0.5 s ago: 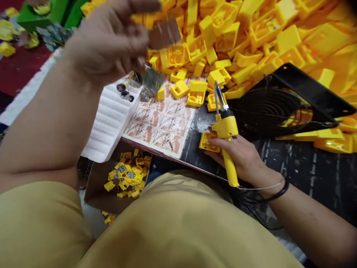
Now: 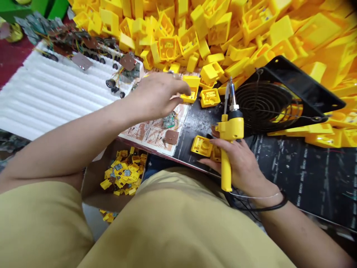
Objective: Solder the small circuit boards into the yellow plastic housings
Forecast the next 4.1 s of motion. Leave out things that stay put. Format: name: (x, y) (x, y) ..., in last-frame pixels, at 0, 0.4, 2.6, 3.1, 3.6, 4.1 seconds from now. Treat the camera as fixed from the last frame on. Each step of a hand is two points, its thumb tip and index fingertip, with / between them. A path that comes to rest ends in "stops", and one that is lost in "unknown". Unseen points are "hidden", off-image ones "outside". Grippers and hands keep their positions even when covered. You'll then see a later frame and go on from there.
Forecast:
yellow soldering gun: (230, 129) (228, 128) (273, 134) (233, 128) (273, 169) (243, 175)
green circuit board with wired brown plate: (170, 121) hidden (182, 133) (170, 144) (170, 145) hidden
left hand: (180, 107)/(188, 106) (185, 132)/(174, 126) (190, 116)/(178, 116) (185, 135)/(186, 137) (186, 136)/(188, 137) (187, 142)/(185, 143)
right hand: (202, 159)/(209, 142) (202, 160)/(208, 142) (237, 159)/(244, 145) (207, 157)/(213, 145) (288, 176)/(314, 150) (248, 192)/(262, 189)

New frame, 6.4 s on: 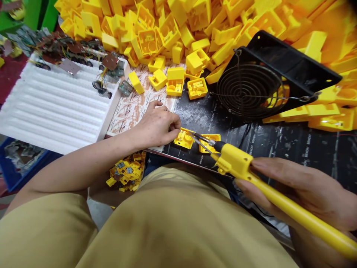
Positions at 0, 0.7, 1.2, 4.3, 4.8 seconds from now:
yellow soldering gun: (234, 162) (233, 161) (258, 133) (222, 162) hidden
yellow plastic housing: (185, 138) (185, 138) (185, 137) (184, 101) (184, 101)
yellow plastic housing: (210, 143) (210, 143) (210, 143) (181, 143) (179, 142)
left hand: (176, 130)/(176, 133) (176, 131)/(175, 133) (177, 135)/(180, 125) (171, 137)/(169, 139) (167, 137)/(166, 139)
right hand: (239, 177)/(250, 167) (234, 176)/(241, 179) (231, 170)/(238, 142) (230, 178)/(230, 177) unknown

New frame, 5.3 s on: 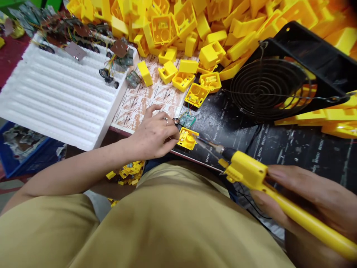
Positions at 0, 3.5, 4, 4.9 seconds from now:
yellow plastic housing: (196, 95) (192, 114) hidden hidden
yellow plastic housing: (187, 138) (184, 148) hidden hidden
green circuit board with wired brown plate: (187, 119) (192, 144) hidden hidden
left hand: (177, 136)/(174, 140) (189, 157)/(200, 138) (162, 92)/(162, 70) (186, 114)/(192, 106)

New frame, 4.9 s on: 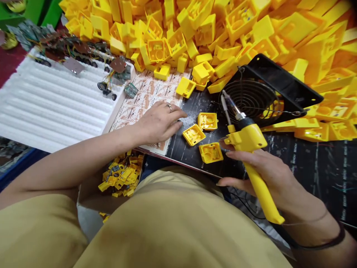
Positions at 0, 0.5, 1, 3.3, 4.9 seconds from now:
yellow soldering gun: (247, 139) (221, 139) (221, 135) (227, 159) (214, 159)
yellow plastic housing: (211, 153) (205, 155) (209, 156) (194, 144) (194, 144)
yellow plastic housing: (194, 135) (194, 135) (194, 135) (176, 138) (178, 138)
yellow plastic housing: hidden (158, 111) (159, 120) (212, 149) (212, 149)
left hand: (182, 124)/(187, 116) (172, 139)/(187, 116) (166, 123)/(160, 109) (164, 137)/(164, 140) (168, 138)/(165, 139)
right hand: (219, 177)/(224, 155) (210, 163)/(204, 154) (205, 159)/(201, 151) (235, 175)/(243, 151) (217, 172)/(222, 175)

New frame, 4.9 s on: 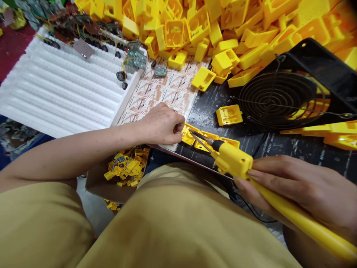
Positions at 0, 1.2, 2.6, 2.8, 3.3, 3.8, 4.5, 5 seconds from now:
yellow soldering gun: (233, 162) (249, 158) hidden hidden hidden (282, 145) (276, 137) (287, 180)
small green circuit board: (160, 71) (160, 71) (160, 71) (163, 85) (173, 127) hidden hidden hidden
left hand: (178, 133)/(175, 135) (179, 127)/(179, 129) (180, 127)/(180, 127) (164, 85)/(165, 85) (166, 121)/(171, 117) (185, 151)/(191, 141) (191, 135)/(189, 139) (201, 139)/(192, 142)
right hand: (237, 176)/(242, 179) (249, 174)/(263, 161) unknown

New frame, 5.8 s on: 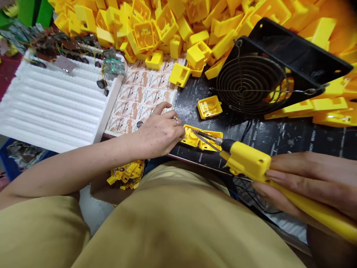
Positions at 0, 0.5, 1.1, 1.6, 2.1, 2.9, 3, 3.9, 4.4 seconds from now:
yellow soldering gun: (249, 162) (250, 149) (241, 165) (226, 165) (232, 165) (242, 159) (242, 159) (248, 151) (230, 157)
left hand: (181, 134)/(174, 138) (182, 133)/(176, 137) (181, 135)/(176, 139) (181, 135)/(177, 139) (180, 134)/(177, 139) (181, 135)/(177, 139) (181, 135)/(177, 139) (179, 129)/(178, 129) (182, 128)/(179, 129)
right hand: (247, 179)/(255, 177) (251, 172)/(274, 144) (250, 183)/(255, 167) (238, 184)/(239, 181) (240, 179)/(245, 178) (247, 179)/(261, 156) (247, 179)/(259, 157) (246, 174)/(268, 146) (241, 175)/(240, 173)

